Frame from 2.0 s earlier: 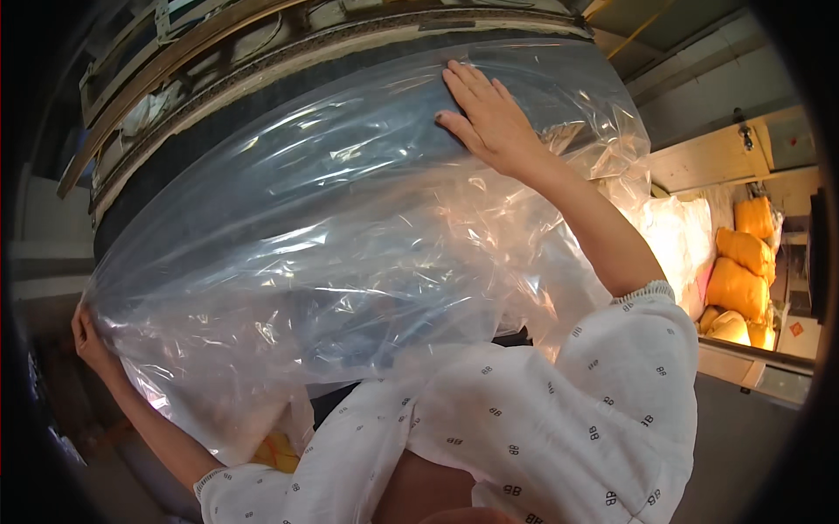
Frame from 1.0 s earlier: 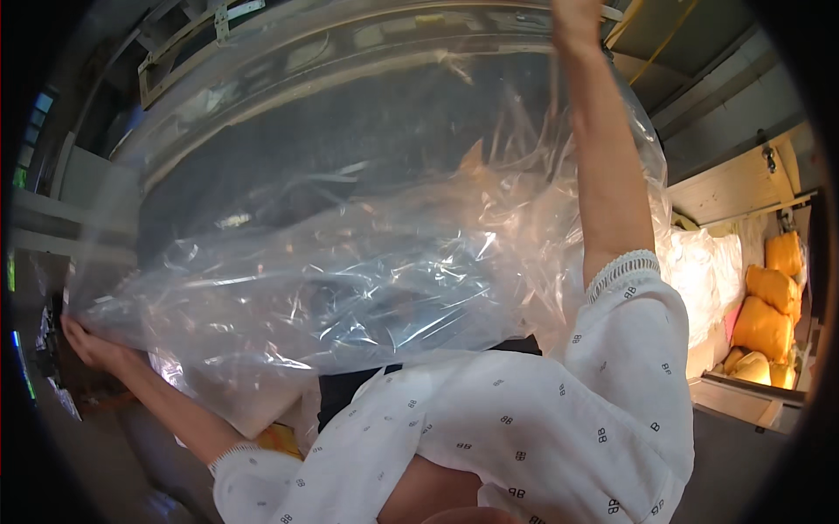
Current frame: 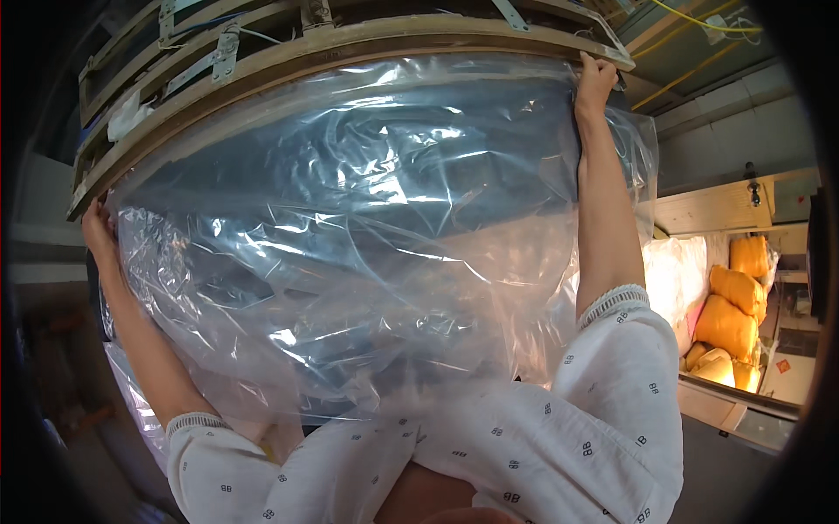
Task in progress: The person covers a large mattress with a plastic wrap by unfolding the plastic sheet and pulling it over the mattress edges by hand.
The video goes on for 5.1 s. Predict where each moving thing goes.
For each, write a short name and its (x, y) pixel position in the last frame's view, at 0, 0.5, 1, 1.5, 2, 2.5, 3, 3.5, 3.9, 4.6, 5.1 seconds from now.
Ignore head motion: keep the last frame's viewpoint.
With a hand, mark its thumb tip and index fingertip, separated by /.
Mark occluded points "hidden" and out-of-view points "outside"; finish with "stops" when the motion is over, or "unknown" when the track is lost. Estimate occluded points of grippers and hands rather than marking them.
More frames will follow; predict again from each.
large clear plastic sheet: (367, 236) (369, 235) (359, 312) (441, 335) (501, 311) (500, 315) (446, 315) (467, 227) (418, 235) (277, 287) (300, 341)
right hand: (581, 53)/(591, 64) (595, 53)/(596, 64) (483, 147)/(476, 132) (498, 211)/(506, 178) (537, 243)/(527, 183) (556, 200)/(565, 187) (617, 283)/(614, 278) (682, 118)/(689, 113) (621, 114)/(623, 101) (153, 224)/(161, 224) (789, 324)/(759, 228)

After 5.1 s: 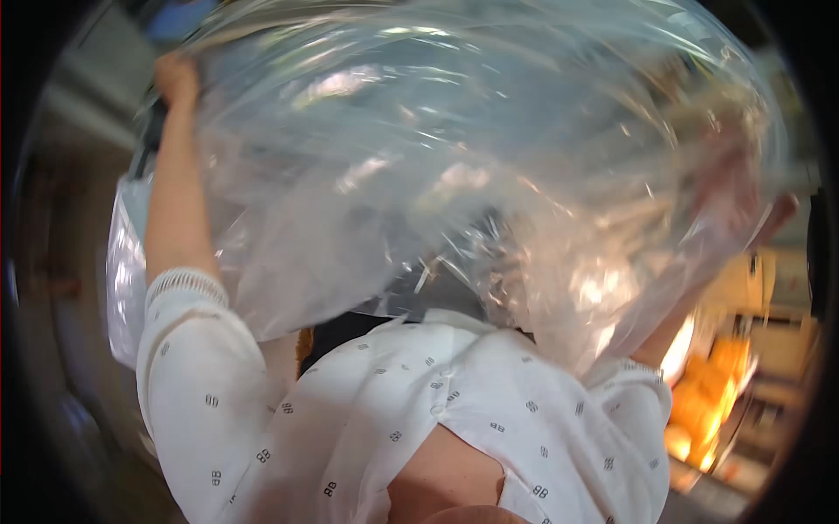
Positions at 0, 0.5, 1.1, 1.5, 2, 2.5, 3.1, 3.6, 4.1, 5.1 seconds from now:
large clear plastic sheet: (419, 170) (544, 235) (495, 186) (481, 184) (480, 204) (440, 226) (413, 200) (404, 165) (409, 145) (464, 173)
left hand: (180, 57)/(177, 57) (217, 26)/(213, 25) (90, 159)/(84, 162) (86, 169)/(84, 171) (65, 216)/(66, 216) (49, 288)/(50, 283) (58, 275)/(58, 269) (210, 29)/(209, 29) (223, 23)/(210, 26) (88, 106)/(81, 109)
right hand: (760, 216)/(732, 169) (733, 324)/(736, 315) (643, 170)/(654, 169) (628, 146)/(636, 134) (628, 162)/(636, 149) (565, 157)/(563, 130) (606, 83)/(603, 79) (658, 132)/(659, 132) (657, 123)/(662, 128) (628, 150)/(635, 142)

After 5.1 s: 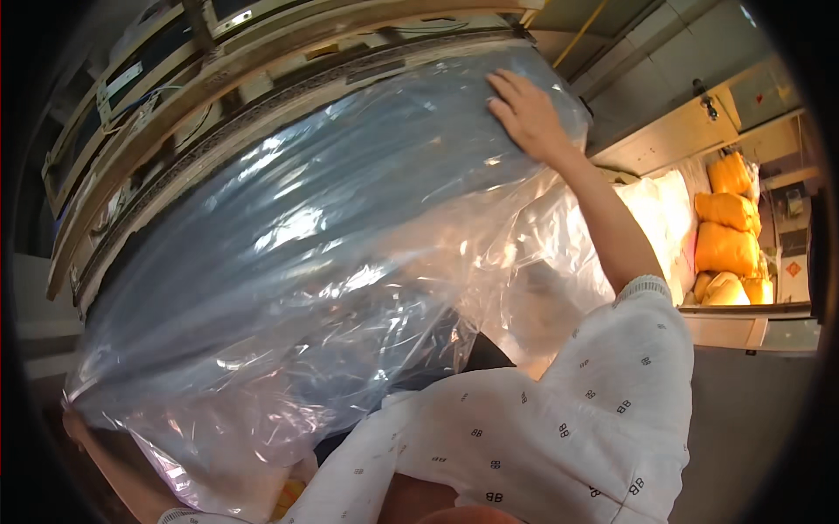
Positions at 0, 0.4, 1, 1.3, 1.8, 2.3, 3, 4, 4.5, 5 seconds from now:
large clear plastic sheet: (341, 262) (370, 244) (377, 308) (361, 320) (304, 279) (301, 259) (301, 266) (229, 419) (316, 496) (373, 307)
left hand: (62, 389)/(60, 391) (176, 263)/(173, 261) (165, 476)/(158, 473) (196, 479)/(187, 471) (102, 276)/(103, 277) (97, 260)/(99, 272) (79, 304)/(81, 301) (148, 518)/(141, 510) (266, 391)/(261, 341) unknown
right hand: (496, 101)/(501, 82) (502, 78)/(513, 56) (430, 140)/(421, 106) (406, 91)/(404, 84) (445, 41)/(449, 41) (449, 35)/(470, 34) (431, 63)/(442, 62) (330, 255)/(305, 229) (424, 379)/(397, 361) (553, 253)/(551, 251)

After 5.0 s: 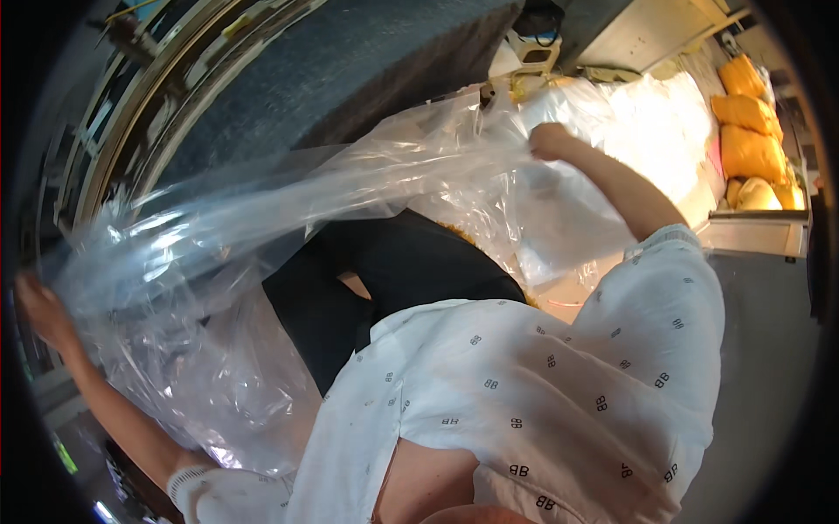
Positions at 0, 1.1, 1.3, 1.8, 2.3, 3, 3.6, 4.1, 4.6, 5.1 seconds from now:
large clear plastic sheet: (302, 210) (328, 141) (335, 131) (329, 131) (335, 137) (370, 111) (240, 179) (240, 179) (240, 179) (200, 223)
clear plastic sheet: hidden hidden (680, 262) (680, 262) (680, 262) (684, 298) (558, 168) (541, 5) (269, 342) (244, 341)
pile of folded whitish plastic: (636, 138) (636, 138) (607, 145) (608, 151) (609, 144) (615, 94) stops
left hand: (34, 281)/(25, 274) (164, 227)/(166, 208) (193, 208)/(190, 187) (193, 203)/(188, 183) (198, 202)/(195, 179) (199, 161)/(203, 142) (483, 150)/(486, 146) (98, 81)/(102, 62) (194, 390)/(189, 382) (137, 381)/(132, 374)
right hand: (542, 149)/(540, 147) (560, 49)/(562, 53) (540, 95)/(538, 100) (549, 156)/(559, 162) (559, 162)/(561, 167) (704, 284)/(703, 285) (528, 136)/(537, 91) unknown

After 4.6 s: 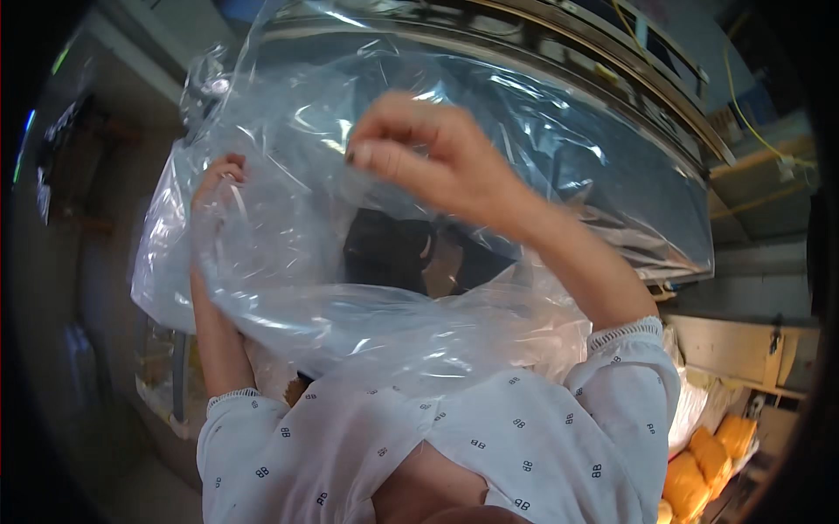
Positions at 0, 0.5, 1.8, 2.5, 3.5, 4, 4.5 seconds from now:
large clear plastic sheet: (551, 157) (443, 118) (472, 125) (472, 125) (479, 205) (488, 202) (467, 169)
clear plastic sheet: (328, 236) (315, 210) (340, 189) (354, 245) hidden hidden hidden
left hand: (235, 183)/(240, 173) (214, 107)/(214, 96) (222, 72)/(218, 73) (192, 78)/(186, 74) (95, 141)/(97, 141) (81, 215)/(84, 209) (115, 75)/(124, 74)
right hand: (363, 202)/(351, 170) (434, 190)/(419, 134) (499, 161)/(507, 161) (568, 320)/(572, 320) (627, 175)/(632, 154) (622, 132)/(624, 124) (748, 133)/(748, 132)

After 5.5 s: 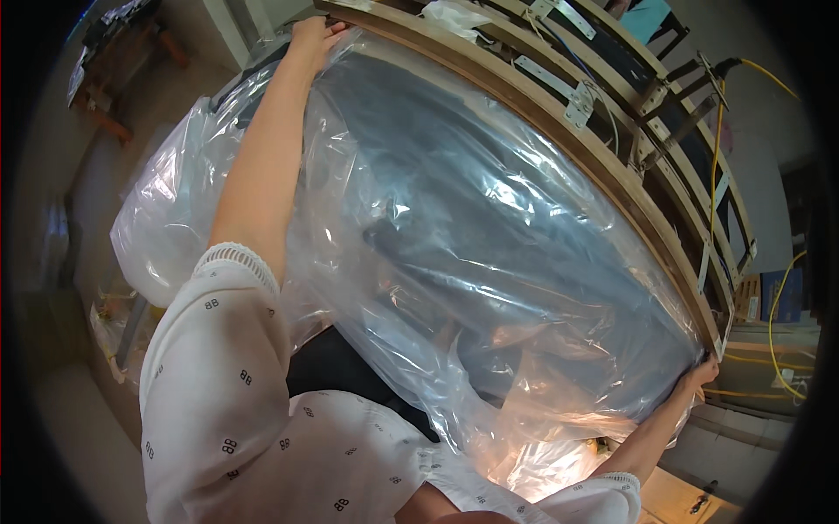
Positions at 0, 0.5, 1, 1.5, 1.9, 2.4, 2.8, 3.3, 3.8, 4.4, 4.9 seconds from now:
large clear plastic sheet: (465, 242) (501, 285) (508, 329) (510, 356) (506, 382) (502, 335) (486, 292) (491, 301) (492, 290) (387, 190) (392, 225)
left hand: (328, 16)/(330, 23) (296, 22)/(295, 21) (344, 53)/(349, 55) (288, 129)/(273, 130) (233, 284)/(225, 285) (262, 61)/(273, 54) (402, 43)/(400, 38) (397, 37)/(384, 38) (389, 36)/(384, 36) (562, 220)/(575, 182) (218, 186)/(214, 172)
right hand: (712, 348)/(711, 348) (710, 351)/(711, 356) (662, 380)/(682, 376) (646, 367)/(664, 355) (665, 348)/(682, 345) (724, 340)/(722, 333) (693, 321)/(694, 322) (698, 323)/(700, 333) (689, 320)/(687, 324) (599, 357)/(619, 317) (640, 307)/(647, 296)

